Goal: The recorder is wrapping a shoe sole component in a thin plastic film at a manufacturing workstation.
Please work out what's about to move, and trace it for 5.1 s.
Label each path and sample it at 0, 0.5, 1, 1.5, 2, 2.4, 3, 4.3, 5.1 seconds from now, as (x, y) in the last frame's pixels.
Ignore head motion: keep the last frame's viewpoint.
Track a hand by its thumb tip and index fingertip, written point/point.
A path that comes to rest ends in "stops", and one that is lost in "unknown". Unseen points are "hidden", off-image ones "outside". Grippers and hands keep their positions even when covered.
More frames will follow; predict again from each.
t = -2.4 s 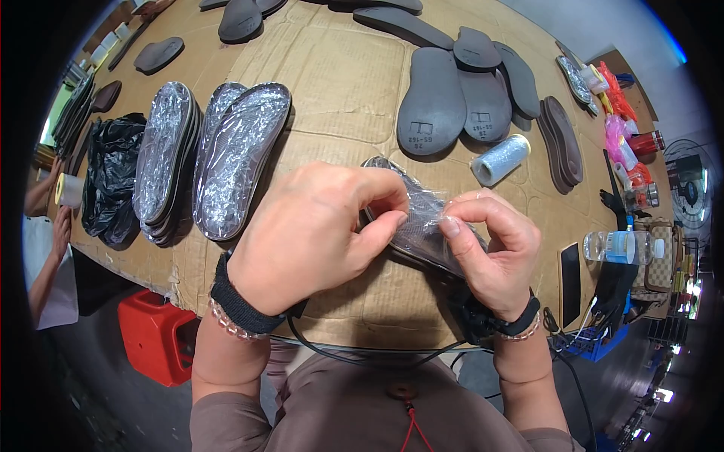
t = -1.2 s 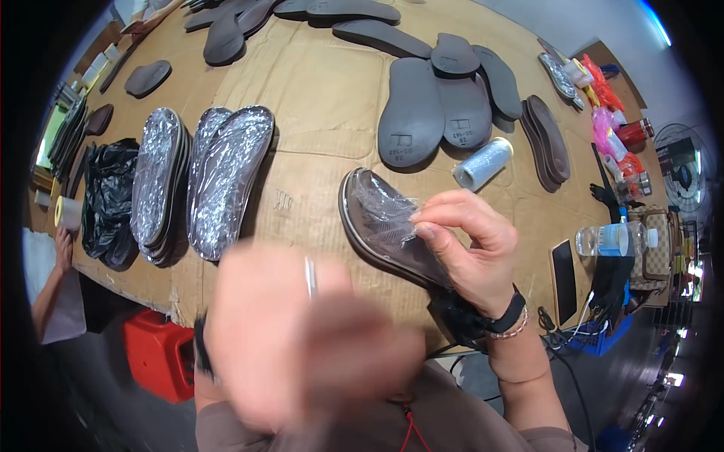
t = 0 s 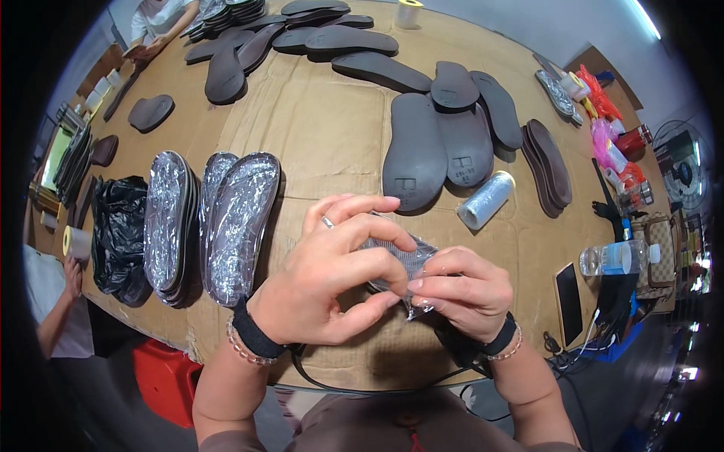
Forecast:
left hand: (385, 297)/(391, 289) (398, 307)/(404, 294) (392, 303)/(397, 293) (391, 299)/(385, 288) (381, 272)/(401, 258) (391, 276)/(415, 251) (397, 283)/(406, 272) (392, 294)/(392, 284) (398, 291)/(400, 282)
right hand: (411, 303)/(411, 286) (413, 298)/(414, 283) (415, 295)/(414, 279) (421, 287)/(424, 277) (434, 276)/(438, 267) (422, 292)/(420, 281) (420, 288)/(419, 277) (421, 288)/(421, 278) (419, 292)/(419, 283)

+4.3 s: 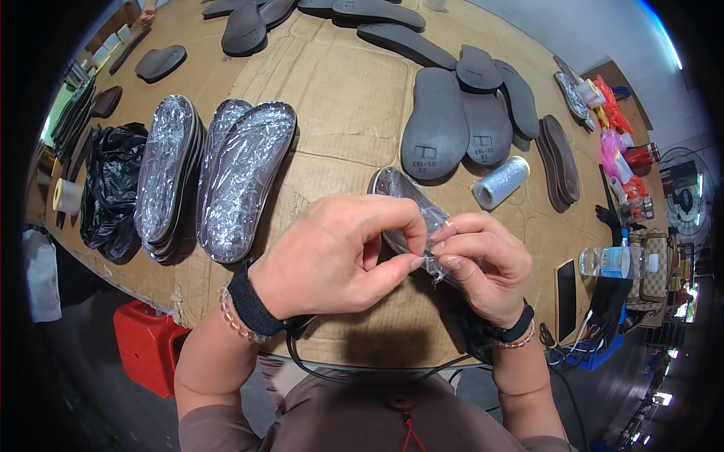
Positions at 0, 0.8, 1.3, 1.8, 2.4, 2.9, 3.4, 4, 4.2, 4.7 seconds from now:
clear plastic film sheet: (432, 251) (431, 253) (431, 253) (433, 224) (428, 224) (432, 245) (419, 250) (406, 256) (404, 256) (408, 262)
left hand: (405, 262)/(406, 251) (412, 259)/(416, 249) (410, 259)/(412, 251) (396, 236)/(390, 223) (397, 223)/(423, 194) (404, 244)/(408, 233) (401, 263)/(394, 247) (397, 262)/(391, 250) (395, 259)/(390, 250) (398, 247)/(400, 206)
right hand: (436, 259)/(437, 249) (432, 263)/(434, 253) (430, 265)/(434, 257) (467, 227)/(464, 225) (447, 241)/(451, 235) (433, 259)/(449, 255) (417, 277)/(451, 229) (395, 281)/(412, 270) (396, 285)/(412, 269) (417, 279)/(430, 278)

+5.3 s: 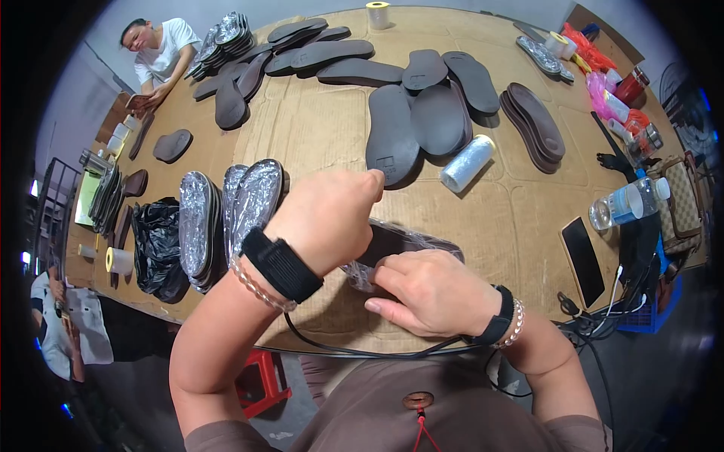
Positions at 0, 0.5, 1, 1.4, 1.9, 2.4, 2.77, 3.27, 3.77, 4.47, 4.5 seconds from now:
brown shoe sole: (398, 249) (394, 260) (395, 259) (391, 268) (399, 252) (395, 244) (394, 241) (389, 241) (399, 236) stops
clear plastic film sheet: (373, 251) (363, 254) (369, 255) (392, 250) (397, 236) (394, 230) (400, 231) (399, 232) (410, 230) stops
left hand: (352, 215)/(366, 194) (359, 202)/(364, 186) (366, 218)/(385, 178) (392, 308)/(393, 242) (373, 292)/(392, 266) (411, 301)/(410, 279) (408, 296)/(404, 283) (405, 294)/(405, 282) (408, 290)/(411, 246) (370, 262)/(406, 204) (369, 261)/(406, 202)
right hand: (374, 306)/(384, 284) (379, 319)/(379, 281) (387, 305)/(371, 288) (412, 276)/(402, 266) (447, 238)/(422, 237) (455, 246)/(431, 241) (446, 257)/(438, 250) (446, 239)/(446, 231) (453, 237)/(457, 230) (444, 259)/(470, 225) (443, 258)/(469, 223)

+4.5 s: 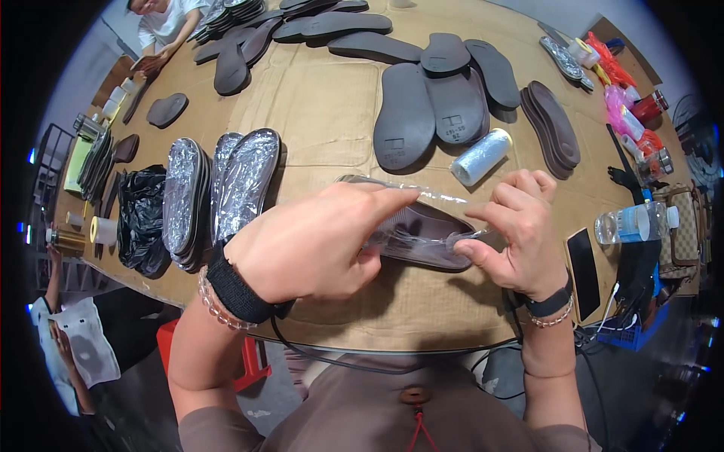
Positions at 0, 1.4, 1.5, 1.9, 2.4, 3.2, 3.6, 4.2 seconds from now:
brown shoe sole: (405, 228) (405, 228) (405, 228) (401, 224) (397, 217) stops
clear plastic film sheet: (419, 220) (407, 212) (402, 211) (405, 215) (402, 212) stops
left hand: (368, 251)/(415, 191) (357, 250)/(313, 234) (357, 239)/(312, 231) (360, 217)/(320, 212) (357, 212)/(333, 197) (355, 201)/(371, 133) (346, 188)/(347, 185) (349, 207)/(345, 191)
right hand: (447, 256)/(478, 221) (476, 218)/(490, 216) (470, 218)/(487, 216) (457, 219)/(483, 211) (454, 217)/(464, 180) (450, 221)/(460, 165) (449, 219)/(459, 200) (452, 220)/(456, 213)

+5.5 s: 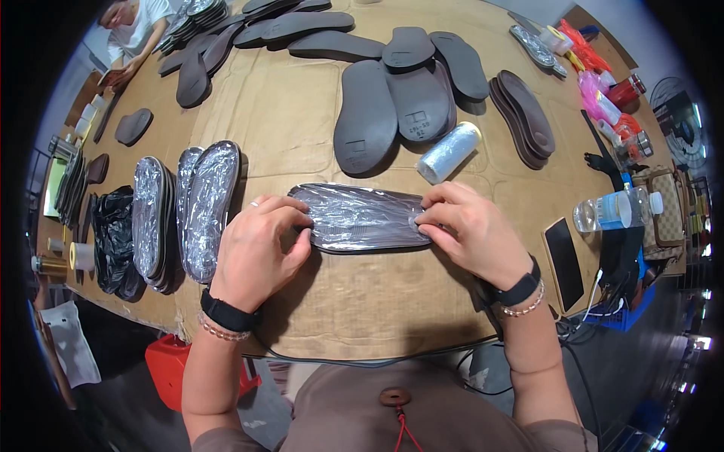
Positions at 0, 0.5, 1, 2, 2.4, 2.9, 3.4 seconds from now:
brown shoe sole: (362, 218) (360, 214) (358, 212) (344, 214) (316, 218) (320, 216) (322, 207)
clear plastic film sheet: (362, 216) (360, 212) (358, 210) (343, 211) (315, 216) (318, 214) (320, 205)
left hand: (304, 232)/(302, 226) (314, 259)/(329, 211) (315, 263)/(335, 221) (366, 285)/(312, 207) (319, 287)/(270, 220) (320, 281)/(279, 228) (311, 280)/(281, 230)
right hand: (427, 229)/(427, 222) (411, 238)/(401, 218) (416, 243)/(410, 232) (394, 268)/(387, 250) (336, 250)/(333, 188) (326, 291)/(314, 238) (317, 310)/(296, 278)

